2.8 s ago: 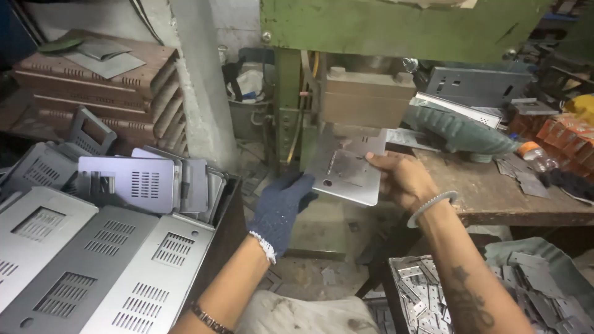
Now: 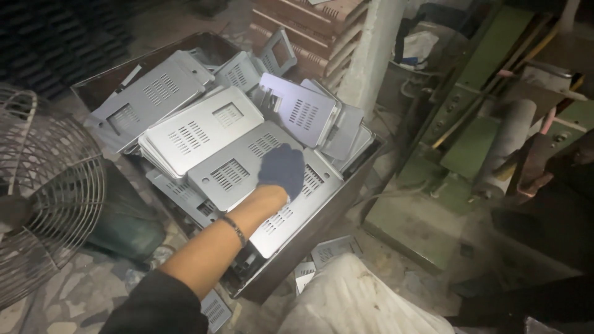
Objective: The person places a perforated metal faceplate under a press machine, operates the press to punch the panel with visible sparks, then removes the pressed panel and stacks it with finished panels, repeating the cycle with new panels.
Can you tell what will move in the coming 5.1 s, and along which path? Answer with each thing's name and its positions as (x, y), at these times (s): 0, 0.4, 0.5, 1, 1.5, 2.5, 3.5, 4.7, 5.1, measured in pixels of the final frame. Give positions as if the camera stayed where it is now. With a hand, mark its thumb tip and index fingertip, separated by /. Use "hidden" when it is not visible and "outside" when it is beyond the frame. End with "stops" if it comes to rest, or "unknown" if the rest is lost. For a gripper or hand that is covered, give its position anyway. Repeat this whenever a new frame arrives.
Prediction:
perforated metal faceplate: (290, 202) (327, 178) (355, 186) (453, 250) (468, 250) (467, 237) (468, 228) (485, 227) (487, 226)
small metal hinge: hidden hidden hidden hidden hidden (576, 299) hidden (492, 263) (495, 262)
left hand: (300, 166)/(295, 160) (346, 146)/(351, 121) (384, 159)/(397, 134) (444, 283)/(440, 276) (429, 261)/(437, 253) (434, 262)/(446, 248) (435, 257)/(440, 235) (442, 248)/(454, 229) (445, 250)/(455, 229)

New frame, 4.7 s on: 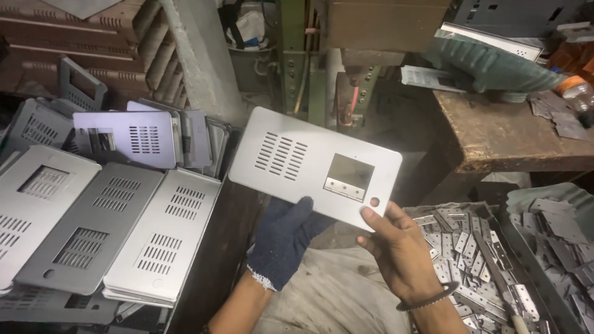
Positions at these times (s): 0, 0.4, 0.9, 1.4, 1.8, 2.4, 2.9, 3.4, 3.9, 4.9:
perforated metal faceplate: (316, 168) (316, 168) (317, 167) (314, 151) (321, 93) (320, 86) (321, 87) (331, 87) (331, 89) (313, 85)
small metal hinge: (344, 189) (346, 188) (347, 185) (348, 165) (353, 108) (353, 96) (357, 98) (365, 98) (364, 100) (341, 132)
left hand: (305, 200)/(310, 178) (307, 200)/(310, 177) (308, 199)/(313, 176) (306, 181)/(308, 155) (320, 133)/(320, 119) (317, 100)/(316, 98) (280, 93)/(286, 87) (293, 93)/(291, 87) (292, 93)/(295, 92) (269, 88)/(273, 83)
right hand: (367, 212)/(365, 203) (369, 210)/(367, 199) (370, 208)/(367, 198) (376, 187)/(373, 178) (384, 120)/(385, 120) (383, 105)/(381, 105) (387, 106)/(385, 110) (398, 110)/(395, 113) (401, 111)/(395, 112) (378, 105)/(373, 107)

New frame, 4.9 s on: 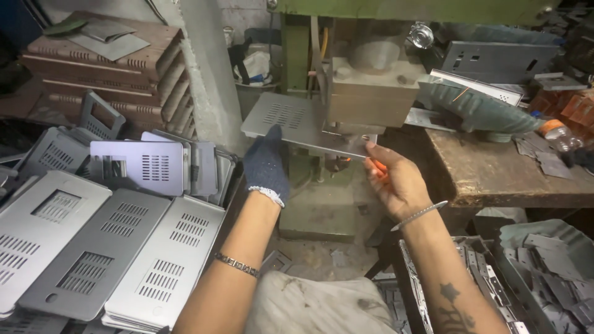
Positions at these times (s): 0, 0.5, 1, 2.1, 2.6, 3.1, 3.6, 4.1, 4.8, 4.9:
perforated metal faceplate: (314, 126) (311, 167) (366, 252) (390, 245) (384, 240) (391, 236) (387, 228) (373, 223) (382, 245) (381, 245)
small metal hinge: (339, 169) (327, 184) (339, 258) (364, 235) (357, 229) (360, 225) (362, 224) (341, 219) (351, 230) (350, 229)
small square metal door plate: hidden hidden hidden hidden hidden (537, 252) (406, 241) (349, 236) (352, 248) (351, 247)
left hand: (274, 128)/(278, 123) (266, 158)/(272, 150) (324, 225)/(321, 211) (338, 254)/(341, 252) (330, 253)/(336, 249) (333, 247)/(339, 240) (340, 250)/(344, 240) (323, 247)/(329, 238) (335, 252)/(337, 247) (333, 251)/(335, 249)
right hand: (373, 145)/(369, 147) (409, 176)/(385, 181) (411, 241)/(402, 227) (585, 272)/(579, 274) (516, 277)/(541, 267) (516, 266)/(522, 257) (432, 234)/(428, 234) (384, 257)/(389, 264) (370, 267)/(375, 254) (369, 265)/(374, 253)

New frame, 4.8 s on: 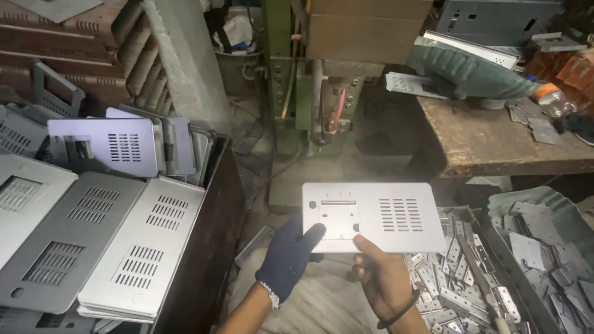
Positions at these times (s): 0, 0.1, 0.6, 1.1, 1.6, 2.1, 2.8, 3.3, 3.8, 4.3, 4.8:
perforated metal faceplate: (371, 217) (370, 217) (367, 213) (367, 212) (373, 197) (377, 127) (372, 120) (385, 115) (384, 117) (382, 119) (373, 120)
small metal hinge: (339, 202) (338, 201) (334, 199) (333, 198) (336, 180) (335, 113) (338, 108) (340, 105) stops
small square metal door plate: (340, 221) (339, 220) (335, 218) (335, 218) (338, 200) (337, 131) (336, 124) (344, 120) (346, 120) (345, 122) (342, 124)
left hand: (322, 226)/(325, 220) (320, 225)/(322, 223) (318, 223)/(320, 217) (315, 222)/(317, 217) (319, 207)/(315, 208) (318, 138)/(319, 134) (316, 127)/(319, 127) (323, 124)/(321, 121) (326, 125)/(326, 124) (326, 127)/(327, 125) (326, 132)/(326, 130)
right hand: (358, 239)/(364, 226) (358, 238)/(363, 225) (358, 234)/(360, 222) (356, 235)/(362, 221) (364, 220)/(371, 203) (368, 145)/(371, 138) (366, 133)/(366, 128) (373, 130)/(377, 126) (375, 132)/(378, 128) (374, 134)/(377, 130) (368, 139)/(368, 135)

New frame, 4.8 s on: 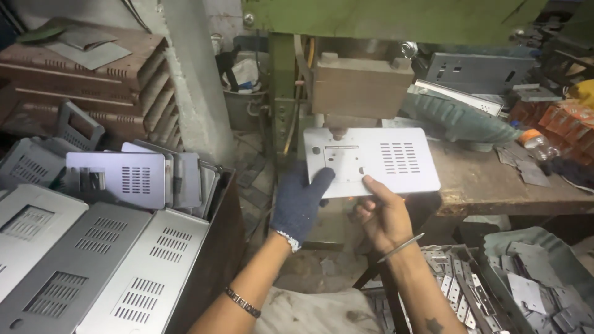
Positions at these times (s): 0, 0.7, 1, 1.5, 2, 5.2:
perforated metal faceplate: (371, 162) (359, 163) (359, 165) (364, 167) (405, 222) hidden
small metal hinge: (342, 147) (323, 151) (318, 150) (327, 153) (364, 198) hidden
small square metal door plate: (343, 165) (325, 166) (324, 165) (329, 171) (362, 221) hidden
left hand: (329, 172)/(328, 170) (307, 169)/(307, 165) (306, 167)/(306, 165) (310, 180)/(310, 175) (337, 230)/(337, 203) unknown
right hand: (368, 180)/(367, 176) (352, 176)/(357, 172) (353, 175)/(355, 172) (357, 185)/(357, 181) (390, 251)/(389, 230) unknown

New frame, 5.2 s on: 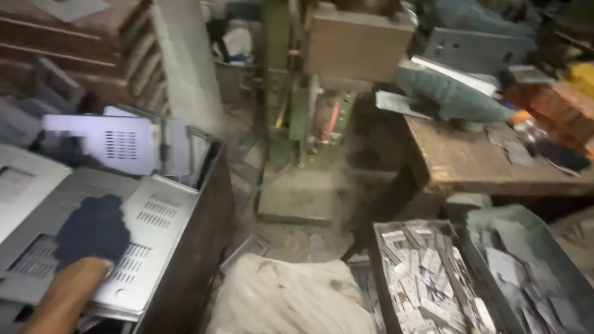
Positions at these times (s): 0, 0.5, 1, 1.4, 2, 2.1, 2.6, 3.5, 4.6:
perforated metal faceplate: hidden hidden (214, 171) (276, 200) (309, 197) (314, 198) (302, 188) (272, 180) (270, 178)

